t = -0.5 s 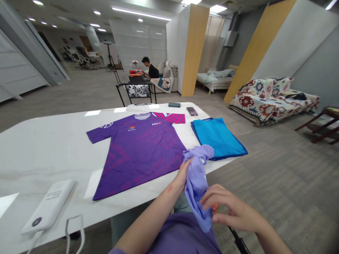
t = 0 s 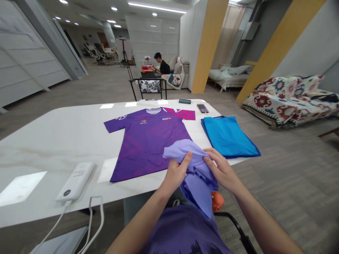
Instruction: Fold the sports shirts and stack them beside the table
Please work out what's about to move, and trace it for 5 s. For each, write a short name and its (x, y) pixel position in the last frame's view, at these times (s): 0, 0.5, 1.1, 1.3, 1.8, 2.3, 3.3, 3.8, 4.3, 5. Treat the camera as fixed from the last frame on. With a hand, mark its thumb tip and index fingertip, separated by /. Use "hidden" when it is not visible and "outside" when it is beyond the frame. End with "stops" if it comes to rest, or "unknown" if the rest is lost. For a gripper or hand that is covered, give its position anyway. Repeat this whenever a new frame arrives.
lavender printed T-shirt: (195, 173) (170, 177) (159, 173) (159, 162) (132, 159) (150, 149) (154, 137) (156, 142) (155, 139) (153, 141)
blue Peak T-shirt: (229, 135) (229, 135) (229, 135) (229, 135) (229, 135) (229, 135) (229, 135) (229, 135) (229, 135) (205, 193)
left hand: (191, 153)/(193, 152) (183, 157)/(173, 141) (144, 137)/(140, 142) (127, 130)/(128, 126) (122, 89)/(119, 76) (71, 74)/(85, 91) (118, 86)/(117, 90) (129, 110)/(125, 110) (143, 118)/(140, 116) (207, 147)/(213, 156)
right hand: (203, 159)/(198, 156) (173, 166)/(177, 155) (174, 137)/(174, 137) (178, 128)/(177, 125) (145, 170)/(149, 164) (178, 76)/(175, 76) (175, 89)/(177, 88) (172, 109)/(176, 106) (212, 125)/(219, 125) (243, 246)/(236, 239)

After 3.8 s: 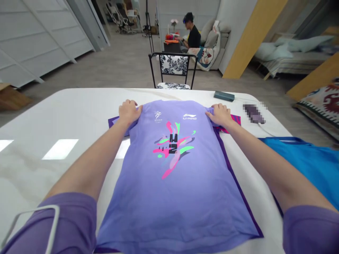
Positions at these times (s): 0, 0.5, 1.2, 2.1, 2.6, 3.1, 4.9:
lavender printed T-shirt: (175, 166) (176, 190) (74, 198) stops
blue Peak T-shirt: (313, 166) (313, 166) outside outside hidden hidden (167, 177)
left hand: (142, 107)/(136, 106) (159, 137)/(155, 128) outside unknown
right hand: (206, 113)/(212, 107) (288, 168)/(305, 171) unknown

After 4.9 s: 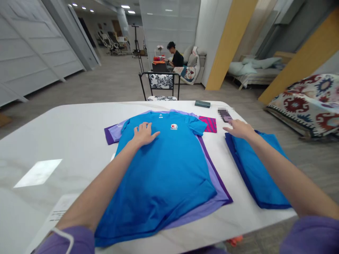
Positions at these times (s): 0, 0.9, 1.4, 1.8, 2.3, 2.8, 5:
blue Peak T-shirt: (159, 169) (151, 175) (151, 175) (151, 175) (151, 175) (151, 175) hidden
blue Peak T-shirt: (262, 169) outside (229, 232) (223, 208) (196, 247) outside (160, 160)
left hand: (159, 132)/(153, 124) (300, 246)/(290, 233) outside unknown
right hand: (224, 127)/(230, 125) outside outside outside outside unknown

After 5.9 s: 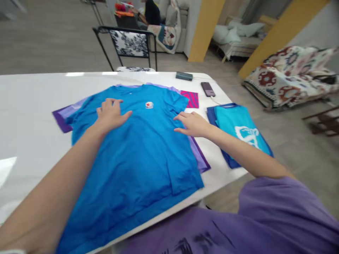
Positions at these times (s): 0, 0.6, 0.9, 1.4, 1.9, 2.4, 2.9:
blue Peak T-shirt: (135, 155) (137, 170) stops
turquoise shirt with white print: (241, 131) (236, 130) (231, 174) (208, 192) (156, 192) (135, 212) (122, 208)
left hand: (133, 113)/(123, 103) (226, 189)/(217, 173) (233, 168)/(240, 172) (236, 252)/(224, 209) outside/(128, 236) unknown
right hand: (176, 127)/(176, 118) (255, 147)/(251, 144) outside/(277, 251) (256, 212)/(237, 192) outside/(198, 212) (209, 247)/(203, 222) (163, 226)/(176, 229)

